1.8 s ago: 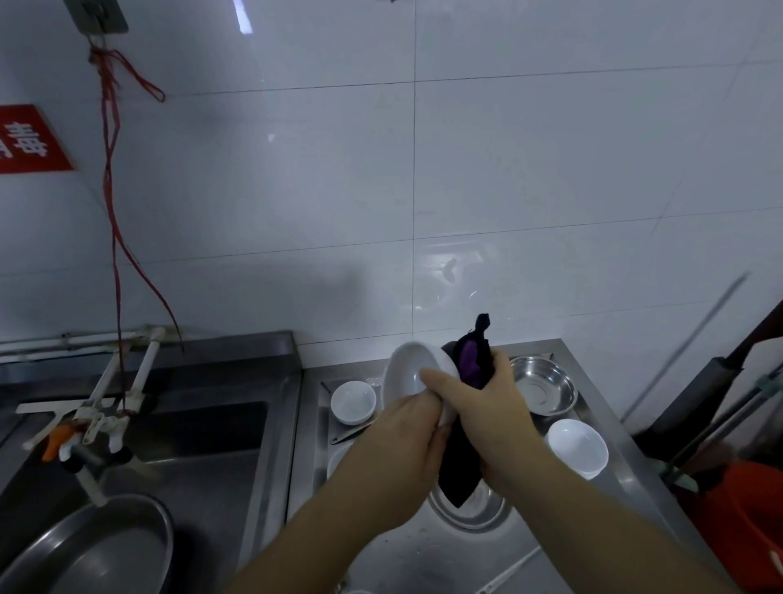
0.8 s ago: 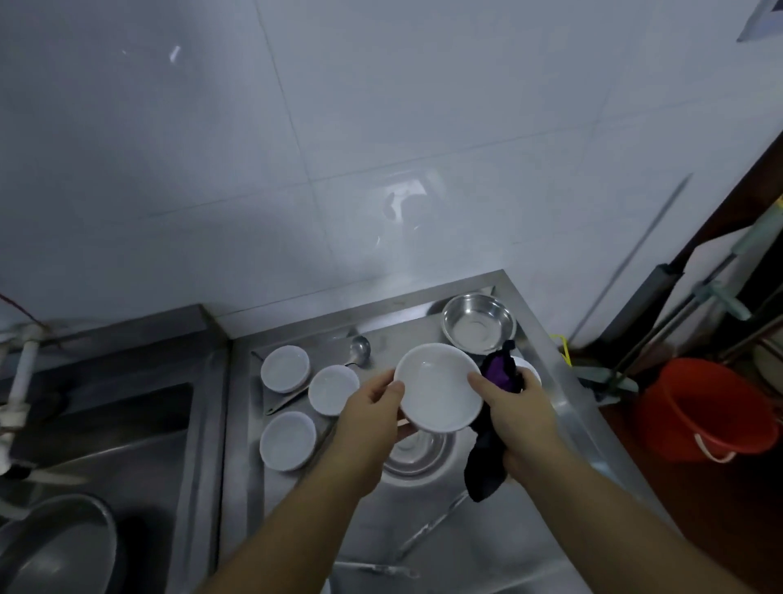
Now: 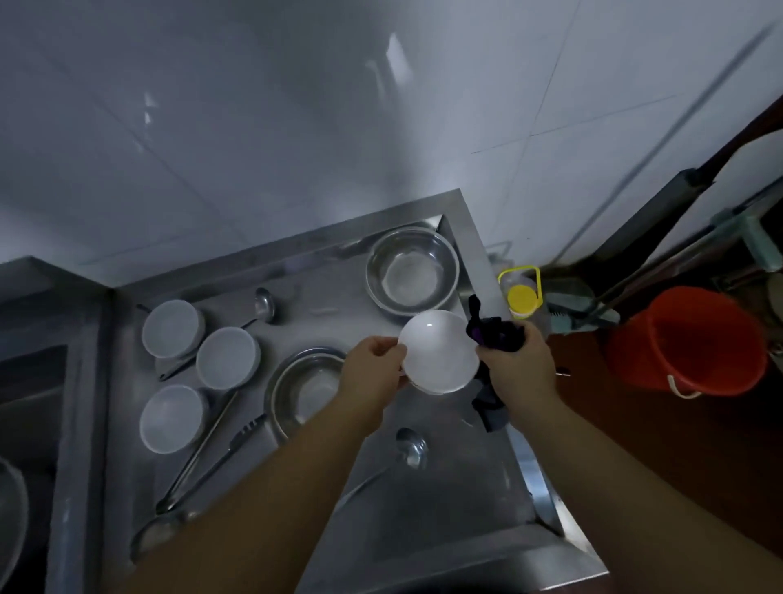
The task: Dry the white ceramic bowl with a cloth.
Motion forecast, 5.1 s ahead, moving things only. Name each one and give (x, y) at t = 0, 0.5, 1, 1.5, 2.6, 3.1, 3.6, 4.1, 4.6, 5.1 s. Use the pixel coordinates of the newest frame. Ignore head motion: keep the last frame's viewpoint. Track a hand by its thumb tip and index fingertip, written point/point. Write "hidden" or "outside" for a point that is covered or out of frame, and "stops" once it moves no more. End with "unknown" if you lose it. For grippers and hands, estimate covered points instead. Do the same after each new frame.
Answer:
black and purple cloth: (493, 349) (485, 344) (505, 344) (411, 385) (215, 588) outside outside outside outside outside
white ceramic bowl: (165, 579) (165, 579) (165, 579) (165, 579) (173, 593) outside (100, 533) outside outside outside
left hand: (398, 348)/(399, 344) (404, 351)/(411, 347) (397, 359)/(394, 351) (320, 425)/(322, 411) outside/(139, 591) outside (62, 562)/(93, 533) outside outside unknown
right hand: (477, 349)/(494, 334) (472, 349)/(486, 332) (492, 345)/(508, 332) (406, 400)/(408, 379) outside/(217, 574) (194, 585)/(206, 585) outside outside outside outside

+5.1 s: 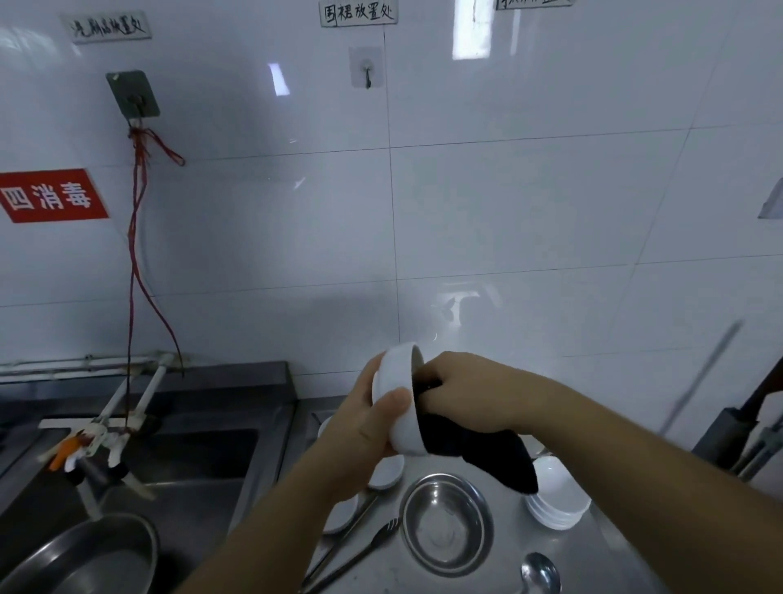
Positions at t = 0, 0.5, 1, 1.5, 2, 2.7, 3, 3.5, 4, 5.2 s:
black and purple cloth: (471, 441) (417, 411) (441, 436) (425, 396) (461, 431) (450, 446) (454, 443) (408, 369) (466, 405) (452, 419)
white ceramic bowl: (399, 399) (377, 395) (380, 393) (394, 395) (408, 400) (409, 367) (386, 354) (408, 417) (418, 377) (419, 366)
left hand: (422, 390)/(414, 353) (403, 394)/(410, 369) (398, 378)/(402, 352) (411, 385)/(420, 366) (434, 416)/(418, 348) (374, 379)/(401, 376) (356, 346)/(379, 338) (411, 412)/(428, 379) (401, 388)/(423, 361) (423, 381)/(439, 363)
right hand: (416, 396)/(407, 404) (411, 371)/(391, 373) (405, 397)/(402, 403) (405, 383)/(393, 361) (428, 341)/(403, 379) (450, 357)/(424, 368) (456, 371)/(433, 387) (396, 398)/(384, 362) (464, 331)/(430, 349) (462, 355)/(437, 364)

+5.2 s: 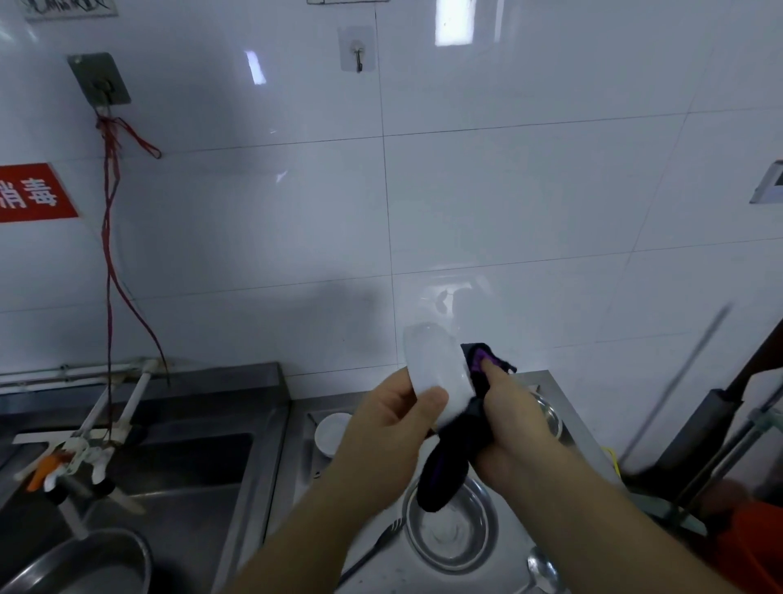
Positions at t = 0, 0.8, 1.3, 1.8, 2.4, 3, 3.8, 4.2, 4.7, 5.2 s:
black and purple cloth: (465, 423) (447, 450) (482, 536) outside outside (664, 572) (630, 552) (504, 541) (378, 529) (359, 561)
white ceramic bowl: (438, 374) (400, 414) (437, 496) (573, 592) outside outside outside stops
left hand: (438, 388)/(454, 367) (428, 452)/(438, 426) (399, 466)/(410, 491) (534, 555)/(545, 561) outside outside outside (431, 587)/(424, 574) (312, 553)/(310, 544) (319, 523)/(314, 528)
right hand: (473, 355)/(446, 365) (407, 402)/(425, 400) (466, 474)/(470, 474) (597, 573)/(615, 569) outside/(702, 578) (657, 585)/(650, 555) (639, 575)/(620, 543) (513, 560)/(503, 546) (360, 533)/(372, 522) (357, 527)/(364, 536)

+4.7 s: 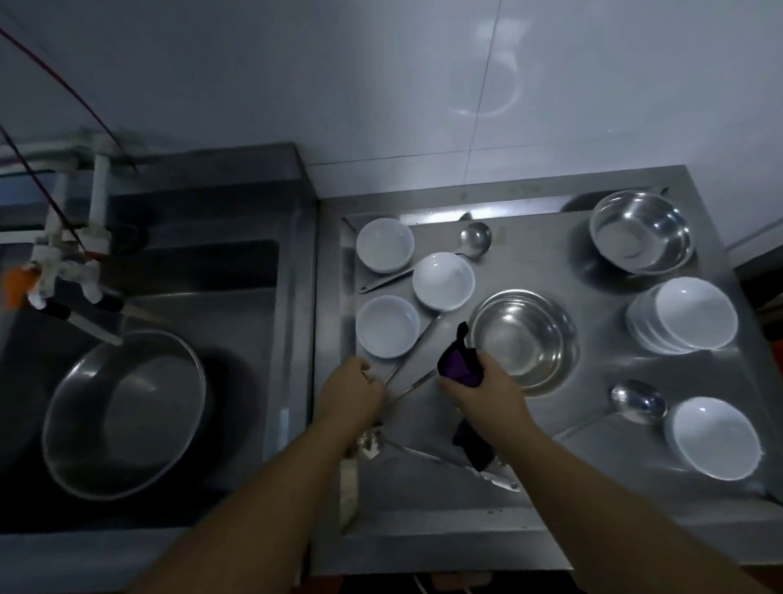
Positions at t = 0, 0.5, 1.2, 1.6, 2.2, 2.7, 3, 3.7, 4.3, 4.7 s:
black and purple cloth: (461, 374) (431, 395) (443, 354) (521, 333) (635, 368) (474, 273) (616, 448) (503, 335) (589, 339) (697, 487)
white ceramic bowl: (388, 326) (389, 326) (388, 337) (476, 323) (514, 340) (418, 272) (432, 302) (446, 337) (489, 336) (518, 356)
left hand: (373, 381)/(369, 369) (372, 344)/(366, 345) (373, 360)/(375, 356) (499, 352)/(485, 327) (655, 405)/(525, 271) (464, 272)/(454, 196) (516, 321)/(482, 167) (513, 356)/(466, 214) (648, 412)/(507, 228) (619, 410)/(544, 228)
right hand: (437, 376)/(453, 365) (428, 362)/(433, 368) (447, 337)/(438, 319) (511, 359)/(503, 303) (590, 384)/(565, 276) (459, 290)/(396, 255) (494, 341)/(469, 345) (498, 337)/(420, 282) (528, 325)/(511, 250) (613, 345)/(577, 388)

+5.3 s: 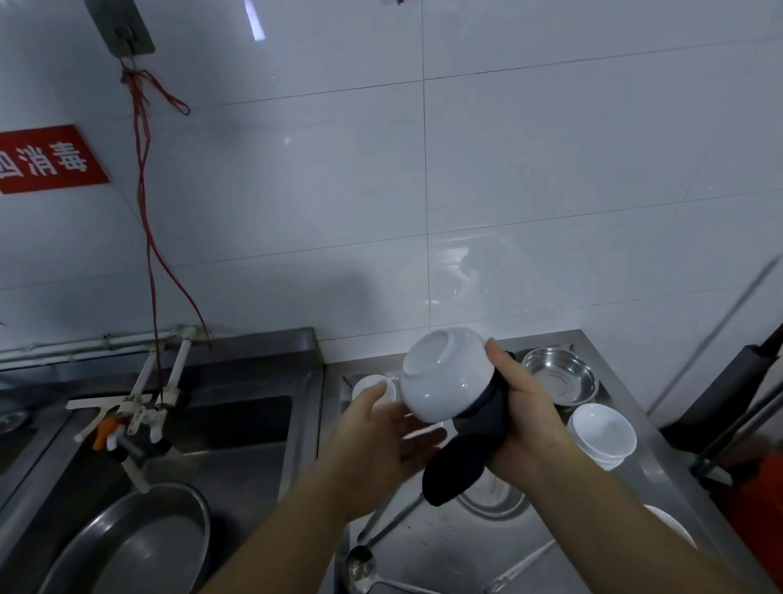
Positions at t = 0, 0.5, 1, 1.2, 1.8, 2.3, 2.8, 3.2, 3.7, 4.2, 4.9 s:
black and purple cloth: (475, 435) (474, 435) (417, 372) (442, 359) (470, 424) (466, 432) (445, 434) (458, 411) (463, 419) (444, 484) (537, 575)
white ceramic bowl: (445, 374) (401, 370) (426, 426) (437, 417) (441, 386) (458, 367) (433, 364) (432, 367) (418, 378) (416, 413) (488, 497)
left hand: (393, 384)/(434, 401) (375, 365)/(387, 352) (426, 419)/(435, 381) (430, 426)/(442, 394) (428, 387)/(434, 354) (458, 401)/(471, 379) (433, 385)/(440, 370) (444, 404)/(453, 403) (435, 419)/(422, 427) (408, 426)/(418, 416) (440, 470)/(455, 470)
right hand: (486, 338)/(454, 351) (499, 362)/(468, 378) (402, 396)/(397, 374) (432, 337)/(424, 330) (464, 345)/(445, 359) (470, 359)/(448, 373) (459, 372)/(436, 374) (469, 347)/(455, 348) (460, 362)/(449, 355) (441, 395)/(434, 405) (532, 498)/(546, 493)

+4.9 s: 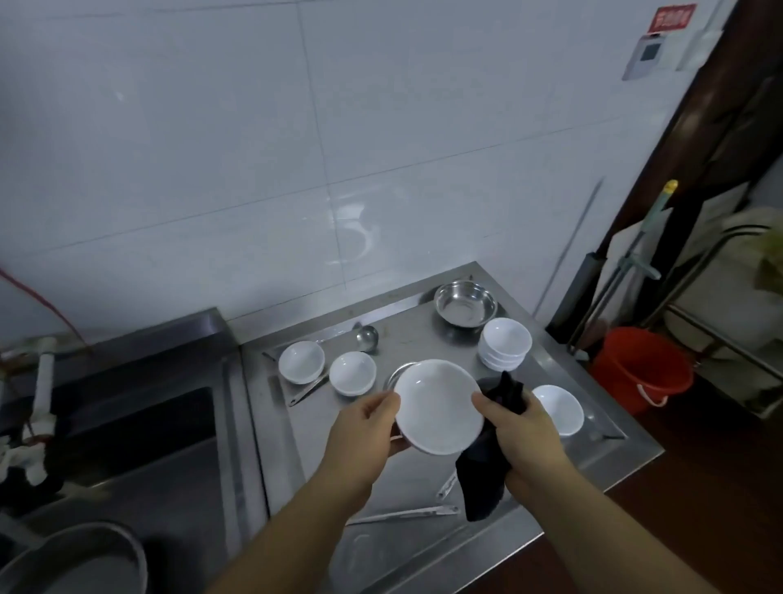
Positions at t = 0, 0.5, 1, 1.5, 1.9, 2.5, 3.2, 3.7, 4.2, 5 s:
black and purple cloth: (487, 453) (673, 461) (689, 432) (630, 413) (597, 395) (596, 383) (551, 358) (448, 387) (396, 398) (411, 390)
white ceramic bowl: (438, 407) (616, 413) (637, 403) (587, 406) (562, 404) stops
left hand: (393, 397)/(406, 394) (574, 403)/(581, 403) (608, 391)/(607, 392) (557, 397)/(556, 393) (537, 407)/(539, 403) (534, 409)/(535, 405) (505, 418)/(482, 413) (403, 435)/(390, 424) (333, 421)/(327, 415) (341, 390)/(337, 392)
right hand: (473, 396)/(482, 389) (656, 415)/(659, 401) (669, 400)/(686, 384) (615, 398)/(629, 387) (588, 394)/(594, 378) (586, 383)/(591, 367) (556, 369)/(550, 355) (452, 394)/(447, 382) (399, 403)/(395, 394) (407, 391)/(410, 381)

